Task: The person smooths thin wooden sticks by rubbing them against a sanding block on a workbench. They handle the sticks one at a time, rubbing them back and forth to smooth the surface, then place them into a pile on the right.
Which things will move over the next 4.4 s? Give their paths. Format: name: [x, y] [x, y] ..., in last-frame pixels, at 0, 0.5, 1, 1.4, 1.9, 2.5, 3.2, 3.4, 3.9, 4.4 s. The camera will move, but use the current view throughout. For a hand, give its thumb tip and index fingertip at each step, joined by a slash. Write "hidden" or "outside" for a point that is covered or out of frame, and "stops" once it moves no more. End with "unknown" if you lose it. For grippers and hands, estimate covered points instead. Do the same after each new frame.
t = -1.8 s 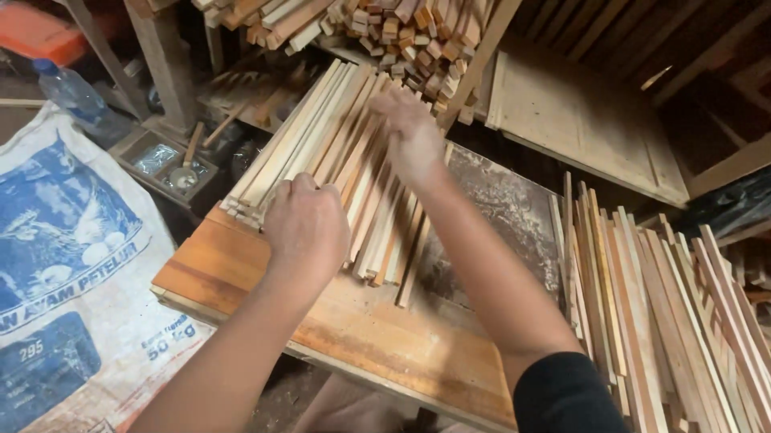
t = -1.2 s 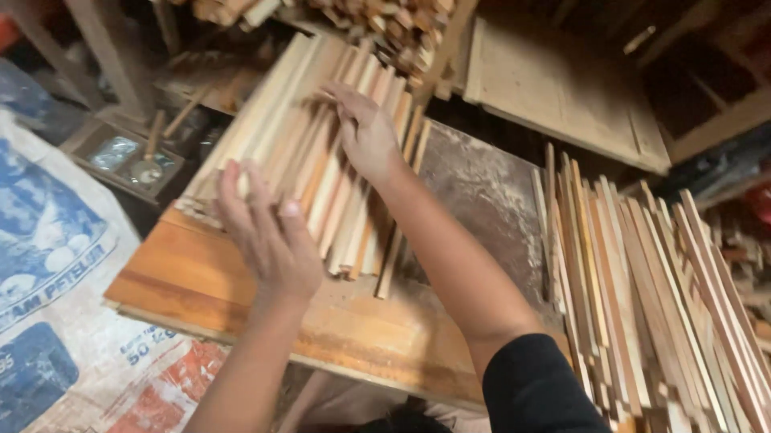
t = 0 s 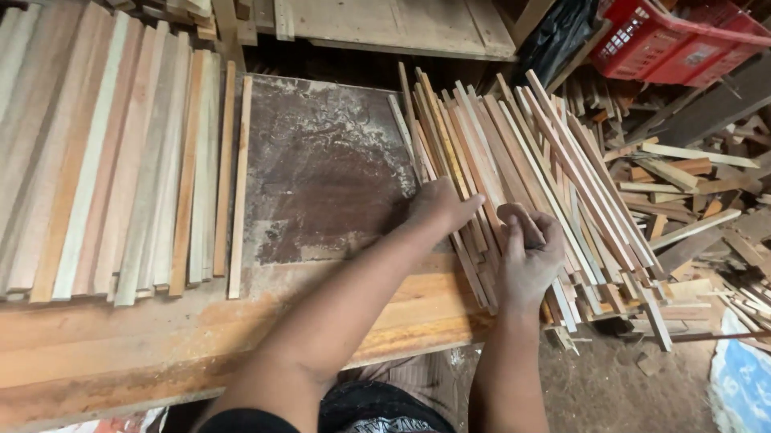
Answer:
yellow wooden stick: [453, 162] [436, 168] [312, 271] [310, 267] [296, 255] [304, 257] [290, 259] [283, 260] [284, 263] [292, 268]
small folded sandpaper: [518, 223] [499, 223] [314, 251] [328, 198] [312, 175] [325, 149] [307, 183] [295, 210] [287, 232] [303, 219]
left hand: [480, 202]/[449, 199] [443, 192]/[425, 197] [322, 308]/[331, 295] [309, 314]/[314, 277] [289, 296]/[290, 270] [291, 296]/[296, 273] [287, 293]/[297, 310] [287, 295]/[290, 318] [291, 294]/[301, 270] [284, 292]/[306, 290]
right hand: [515, 217]/[526, 216] [495, 222]/[507, 216] [316, 301]/[318, 272] [325, 204]/[324, 210] [303, 172]/[308, 169] [326, 148]/[323, 157] [321, 177]/[309, 188] [299, 208]/[299, 224] [300, 221]/[288, 235] [306, 214]/[310, 233]

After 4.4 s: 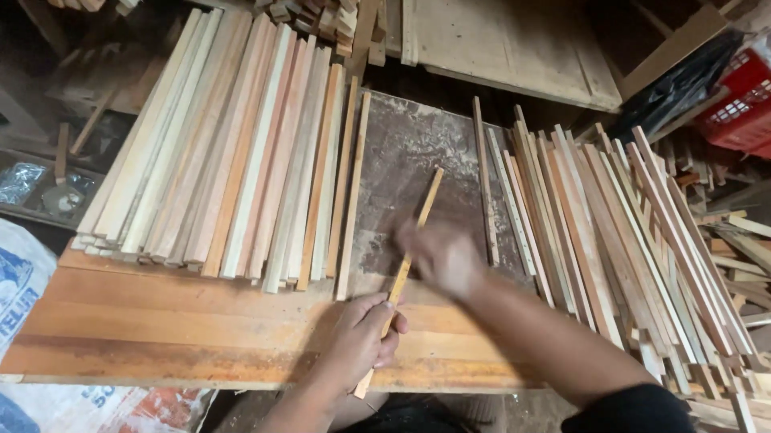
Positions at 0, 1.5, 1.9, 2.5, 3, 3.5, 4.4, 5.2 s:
yellow wooden stick: [399, 281] [396, 284] [391, 293] [391, 282] [539, 148] [406, 277] [408, 266] [409, 268]
small folded sandpaper: [407, 235] [398, 255] [399, 251] [420, 205] [466, 210] [439, 224] [432, 175] [396, 270]
left hand: [391, 304]/[408, 305] [389, 298]/[396, 299] [385, 299]/[395, 300] [386, 292]/[403, 294] [415, 299]/[404, 260] [402, 321]/[411, 312] [397, 311]/[407, 328] [390, 323]/[385, 299]
right hand: [412, 231]/[410, 249] [402, 256]/[400, 259] [409, 245]/[415, 261] [433, 231]/[408, 216] [455, 246]/[445, 240] [441, 242]/[426, 227] [426, 178]/[428, 178] [413, 261]/[403, 275]

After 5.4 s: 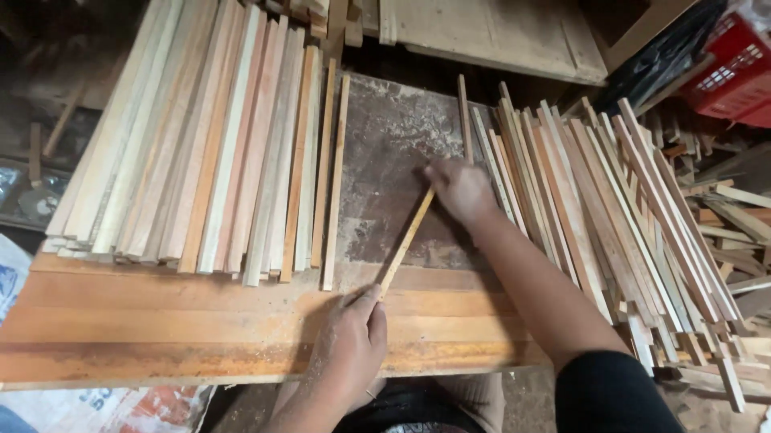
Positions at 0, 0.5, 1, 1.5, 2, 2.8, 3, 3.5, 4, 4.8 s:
yellow wooden stick: [394, 267] [385, 273] [393, 273] [396, 275] [397, 272] [404, 284] [404, 286] [343, 158] [327, 167] [319, 180]
small folded sandpaper: [431, 172] [428, 185] [436, 186] [400, 257] [394, 259] [434, 238] [432, 243] [391, 128] [374, 137] [494, 242]
left hand: [381, 310]/[375, 287] [366, 318]/[356, 298] [375, 324]/[373, 313] [382, 332]/[383, 306] [374, 329]/[366, 307] [373, 326]/[368, 313] [374, 330]/[369, 317] [337, 246]/[329, 232] [353, 228]/[352, 228] [501, 196]/[482, 202]
right hand: [427, 175]/[430, 188] [427, 190]/[425, 193] [439, 190]/[436, 201] [406, 246]/[402, 256] [401, 253]/[393, 269] [442, 223]/[432, 244] [444, 239]/[425, 254] [386, 123]/[386, 121] [363, 143]/[364, 133] [491, 250]/[491, 244]

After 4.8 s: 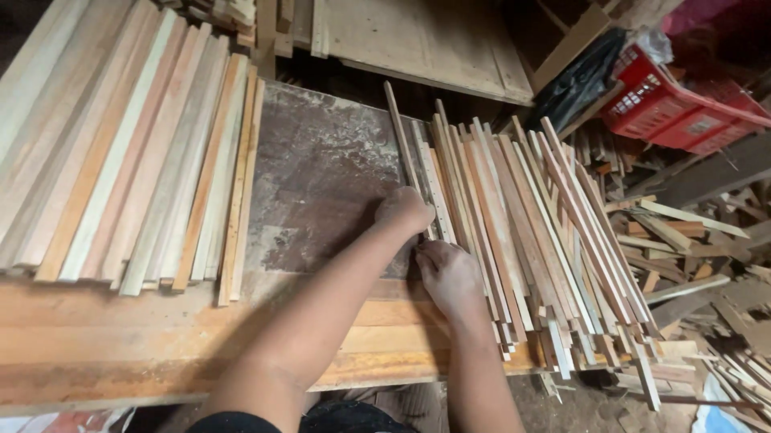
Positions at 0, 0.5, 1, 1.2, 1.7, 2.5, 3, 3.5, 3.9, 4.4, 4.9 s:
brown wooden stick: [407, 162] [328, 214] [316, 263] [318, 264] [323, 266] [309, 260] [312, 255] [298, 265] [308, 267] [301, 281] [305, 275]
small folded sandpaper: [422, 249] [410, 249] [331, 227] [352, 186] [363, 174] [308, 259] [309, 252] [294, 264] [345, 166] [342, 171] [349, 158]
left hand: [430, 204]/[414, 210] [348, 271]/[335, 301] [306, 327]/[311, 313] [306, 320]/[311, 330] [310, 316]/[308, 295] [299, 314]/[312, 323] [311, 317]/[312, 307] [302, 308]/[308, 327] [306, 315]/[304, 311] [292, 309]/[304, 318] [284, 305]/[309, 303]
right hand: [418, 256]/[419, 250] [399, 259]/[411, 226] [331, 226]/[328, 227] [351, 191]/[354, 192] [357, 175]/[366, 181] [320, 247]/[326, 264] [315, 246]/[321, 252] [306, 249]/[306, 254] [345, 174]/[353, 182] [340, 174]/[340, 180] [344, 161]/[356, 170]

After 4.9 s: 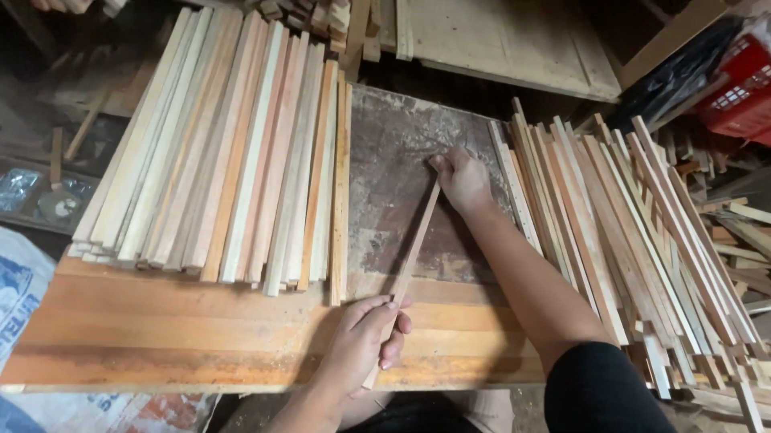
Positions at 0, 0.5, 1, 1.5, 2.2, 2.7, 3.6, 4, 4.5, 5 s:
brown wooden stick: [406, 277] [394, 275] [392, 271] [385, 245] [467, 167] [413, 271] [418, 275] [417, 273] [413, 275] [405, 283]
small folded sandpaper: [438, 161] [431, 168] [424, 165] [469, 215] [473, 255] [406, 269] [439, 201] [457, 175] [448, 178] [445, 175]
left hand: [392, 306]/[412, 304] [377, 304]/[401, 301] [378, 301]/[400, 299] [393, 289]/[424, 293] [449, 305]/[441, 277] [408, 320]/[410, 337] [411, 325]/[407, 304] [404, 318]/[410, 321] [404, 322]/[400, 308] [396, 313]/[401, 329]
right hand: [434, 164]/[444, 173] [431, 165]/[439, 175] [426, 163]/[429, 162] [454, 240]/[449, 220] [456, 237]/[453, 251] [409, 265]/[408, 256] [446, 203]/[442, 207] [455, 174]/[459, 175] [447, 174]/[453, 174] [446, 176]/[450, 177]

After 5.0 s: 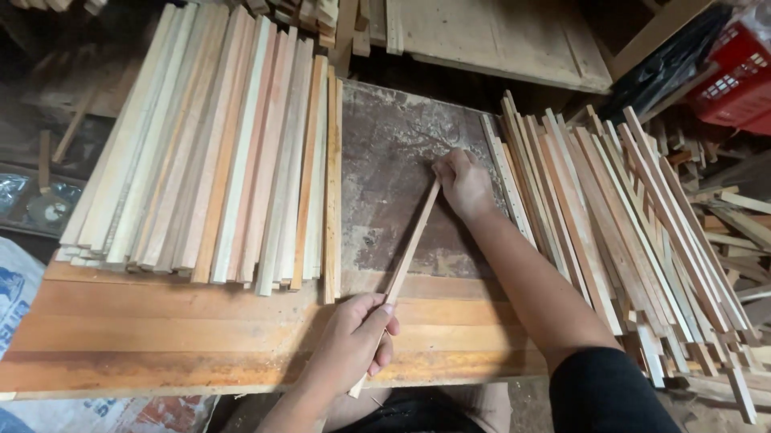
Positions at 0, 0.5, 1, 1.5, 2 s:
left hand: [391, 306]/[396, 323] [387, 304]/[404, 306] [389, 314]/[392, 345] [380, 319]/[396, 312] [371, 333]/[389, 333]
right hand: [441, 168]/[444, 170] [440, 170]/[445, 170] [434, 165]/[439, 163] [435, 175]/[435, 181] [428, 182]/[427, 187]

